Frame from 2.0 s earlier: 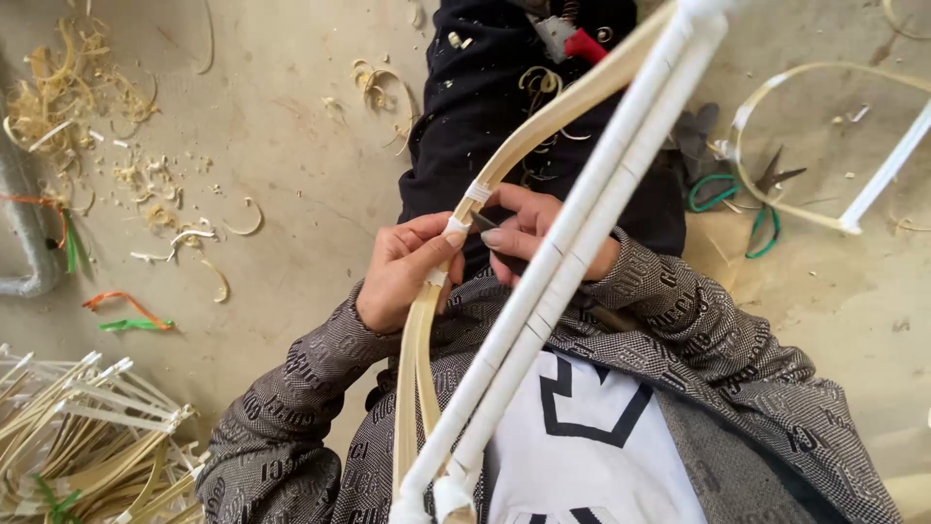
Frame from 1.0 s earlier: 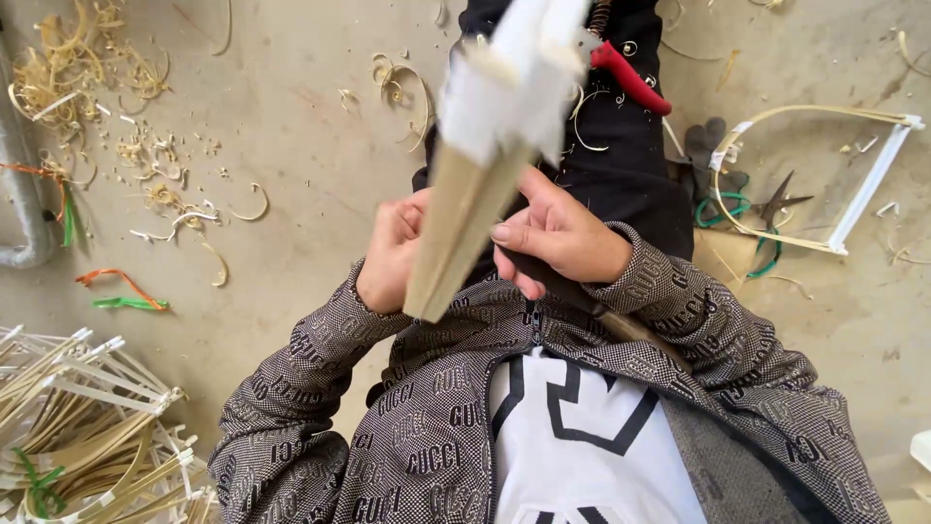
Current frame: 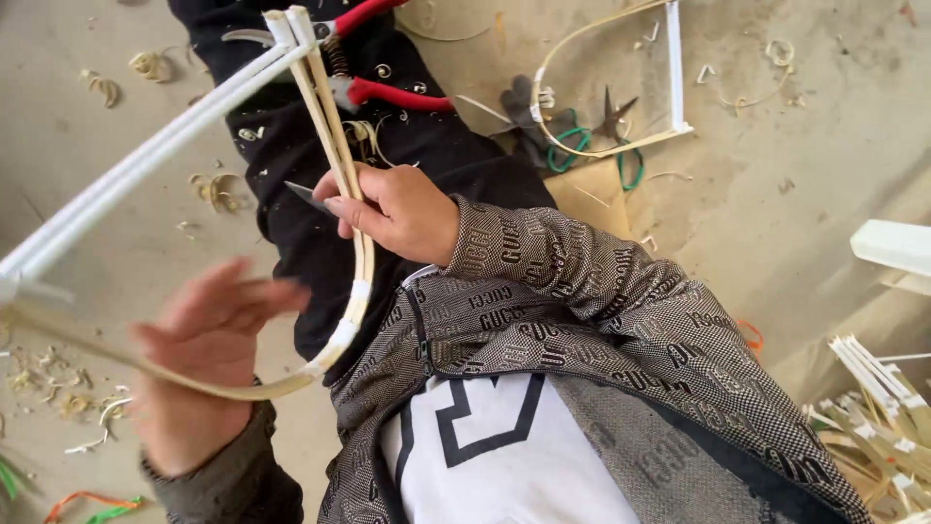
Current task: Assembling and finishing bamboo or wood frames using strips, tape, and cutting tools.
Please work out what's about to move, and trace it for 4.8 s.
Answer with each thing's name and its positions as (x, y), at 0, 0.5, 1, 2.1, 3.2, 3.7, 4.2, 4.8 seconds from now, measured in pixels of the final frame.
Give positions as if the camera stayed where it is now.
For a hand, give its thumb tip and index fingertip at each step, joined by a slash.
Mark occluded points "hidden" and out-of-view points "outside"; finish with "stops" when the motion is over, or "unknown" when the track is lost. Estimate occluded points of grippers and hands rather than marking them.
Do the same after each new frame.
taped D-shaped bamboo frame: (218, 233) hidden hidden (319, 389) (243, 144) (357, 118) hidden hidden
taped D-shaped bamboo frame: (614, 80) (614, 80) (663, 72) (528, 282) (528, 282) (528, 282) (528, 282) (562, 45)
wooden-handled knife: (349, 215) (402, 245) stops
green-handled scissors: (604, 138) (604, 138) (691, 140) (449, 348) (546, 9) (526, 19) stops
right hand: (332, 207)/(320, 195) (627, 167)/(634, 162) (726, 152)/(729, 140) (531, 315)/(481, 353) (545, 26)/(559, 12) (418, 110)/(415, 118) outside/(646, 13) (657, 78)/(644, 88)

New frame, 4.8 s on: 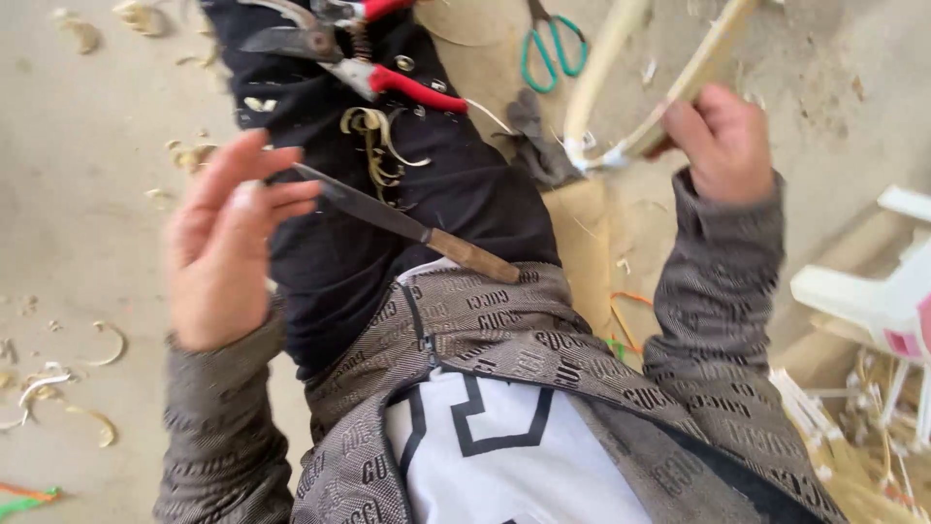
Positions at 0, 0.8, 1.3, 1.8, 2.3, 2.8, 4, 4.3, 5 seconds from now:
taped D-shaped bamboo frame: (655, 65) (235, 186) (310, 179) (443, 362) (298, 219) (359, 235) (426, 329) (410, 305) (412, 349)
wooden-handled knife: (407, 227) (407, 227) (407, 227) (407, 227) (434, 259) (431, 316) (419, 335) (429, 309) (446, 302)
left hand: (252, 195)/(253, 141) (285, 225)/(242, 153) (358, 340)/(290, 262) (299, 283)/(333, 271) (264, 275)/(292, 240) (291, 256)/(332, 236) (313, 290)/(351, 275) (298, 311)/(330, 298) (308, 328)/(342, 311)
right hand: (669, 115)/(654, 121) (532, 195)/(514, 157) (457, 171)/(433, 142) (435, 206)/(428, 231) (400, 245)/(374, 220) (382, 295)/(362, 283) (392, 328)/(360, 270) (413, 288)/(392, 246) (429, 275)/(406, 232)

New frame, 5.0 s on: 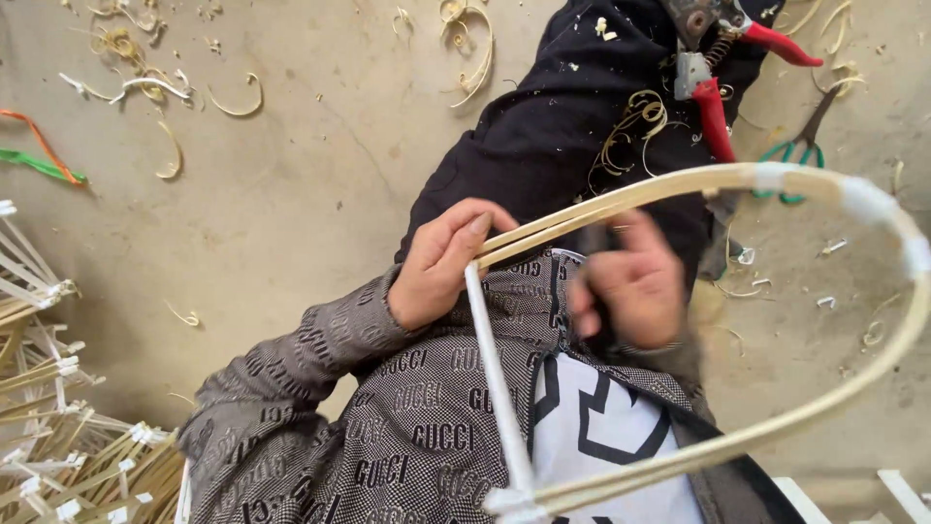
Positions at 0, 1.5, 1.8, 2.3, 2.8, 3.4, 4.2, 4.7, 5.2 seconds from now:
taped D-shaped bamboo frame: (676, 327) (595, 360) (637, 357) (586, 369) (570, 366) (476, 319) (476, 192) (386, 102) (340, 10)
wooden-handled knife: (599, 291) (597, 287) (543, 303) (539, 306) (570, 294) (559, 290) (626, 219) (605, 219) (644, 217)
left hand: (482, 223)/(510, 231) (431, 273)/(465, 273) (473, 269)/(507, 263) (428, 295)/(464, 295) (425, 300)/(458, 300) (491, 239)/(520, 229) (478, 211)/(500, 212) (515, 213)/(559, 175) (448, 128)/(473, 81)
right hand: (602, 258)/(605, 208) (599, 249)/(599, 216) (539, 284)/(529, 232) (548, 277)/(530, 252) (546, 276)/(529, 241) (529, 250)/(516, 211) (642, 209)/(710, 126) (584, 216)/(608, 157) (595, 201)/(670, 80)

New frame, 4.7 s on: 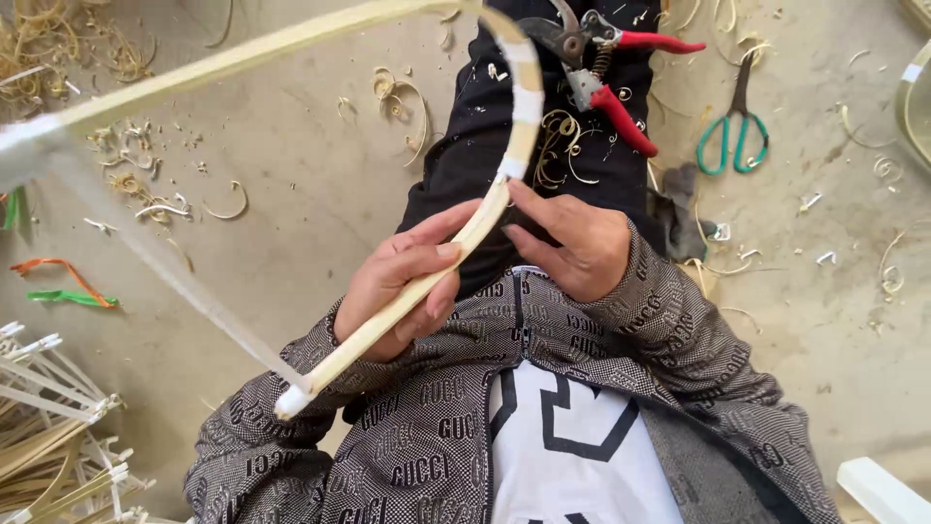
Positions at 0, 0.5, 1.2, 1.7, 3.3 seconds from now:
taped D-shaped bamboo frame: (313, 182) (268, 120) hidden hidden hidden
wooden-handled knife: (531, 236) (554, 226) (592, 311) (592, 311) hidden
red-handled pruning shears: (601, 65) (601, 65) (601, 65) (678, 70) outside
left hand: (446, 248)/(485, 206) (384, 188)/(403, 143) (451, 165)/(468, 134) (536, 244)/(565, 205) (524, 233)/(551, 192)
right hand: (513, 237)/(511, 183) (514, 222)/(549, 107) (849, 85)/(925, 17) (608, 128)/(702, 41) outside

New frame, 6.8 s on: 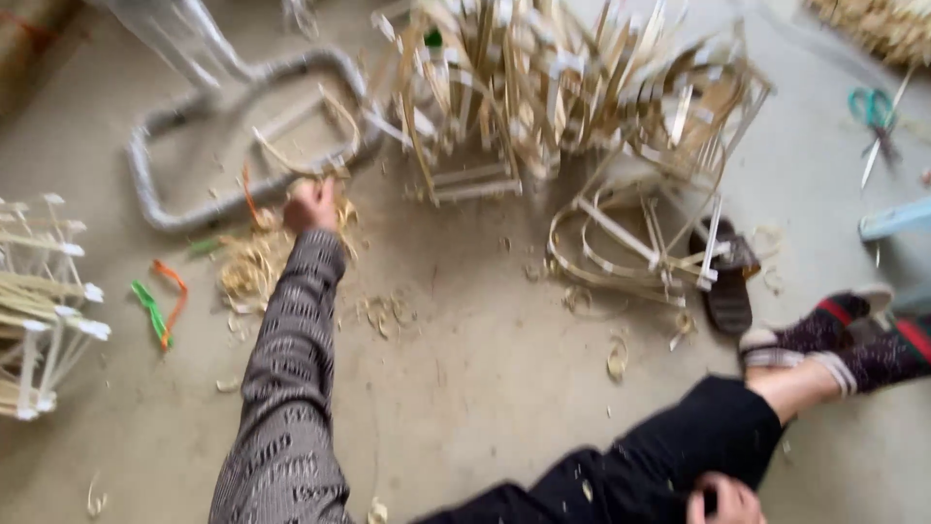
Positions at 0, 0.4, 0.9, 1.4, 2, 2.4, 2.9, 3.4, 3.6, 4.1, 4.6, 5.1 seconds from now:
bunch of taped bamboo frames: (436, 102) (436, 102) (443, 126) (452, 161) (688, 463) stops
taped D-shaped bamboo frame: (308, 131) (308, 131) (308, 131) (308, 131) (312, 135) (314, 137) (318, 141) (431, 217) (579, 295) outside outside outside
left hand: (331, 178)/(320, 196) (454, 141)/(406, 106) (445, 118)/(438, 105) (473, 182)/(470, 183) (488, 434)/(520, 419) (344, 166)/(322, 147) (345, 177)/(345, 173) (435, 209)/(442, 224) (492, 357)/(499, 361) outside outside outside
right hand: (701, 503)/(707, 500) (721, 502)/(724, 500) (713, 521)/(715, 513) (699, 517)/(702, 511) (691, 513)/(691, 505) outside/(696, 521) (710, 480)/(710, 475) (695, 512)/(713, 496) outside outside outside outside

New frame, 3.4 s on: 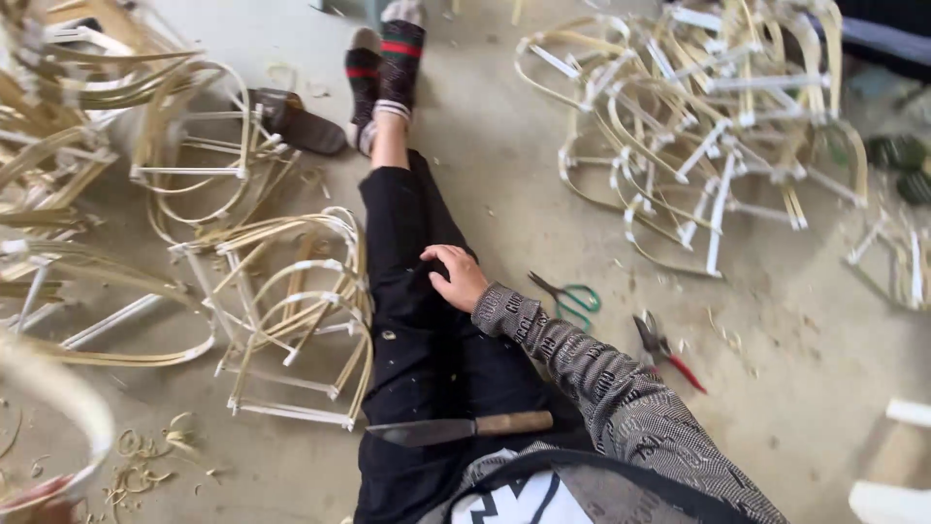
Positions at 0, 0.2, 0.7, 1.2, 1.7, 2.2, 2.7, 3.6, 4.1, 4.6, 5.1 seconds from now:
wooden-handled knife: (463, 428) (463, 428) (463, 428) (463, 428) (463, 428) (463, 428) (463, 428) (463, 428) (463, 428) (428, 420) (545, 348)
taped D-shaped bamboo frame: (36, 422) (196, 296) (457, 294) (459, 287) (464, 293) (445, 300) (455, 329) (419, 372) (371, 360) (313, 366) (356, 445)
left hand: (25, 414)/(62, 408) (229, 406)/(241, 399) (479, 430)/(488, 418) (458, 436)/(467, 423) (452, 437)/(460, 422) (446, 450)/(450, 421) (452, 476)/(458, 454) (419, 331)/(409, 288) (363, 320)/(369, 294) (309, 339)/(325, 330) (376, 367)/(384, 353)
right hand: (435, 276)/(428, 257) (440, 292)/(427, 282) (481, 319)/(480, 312) (480, 318)/(480, 310) (481, 314)/(480, 307) (487, 314)/(484, 307) (473, 335)/(480, 319) (419, 384)/(424, 364) (432, 395)/(428, 373) (467, 443)/(449, 409) (553, 367)/(557, 351)

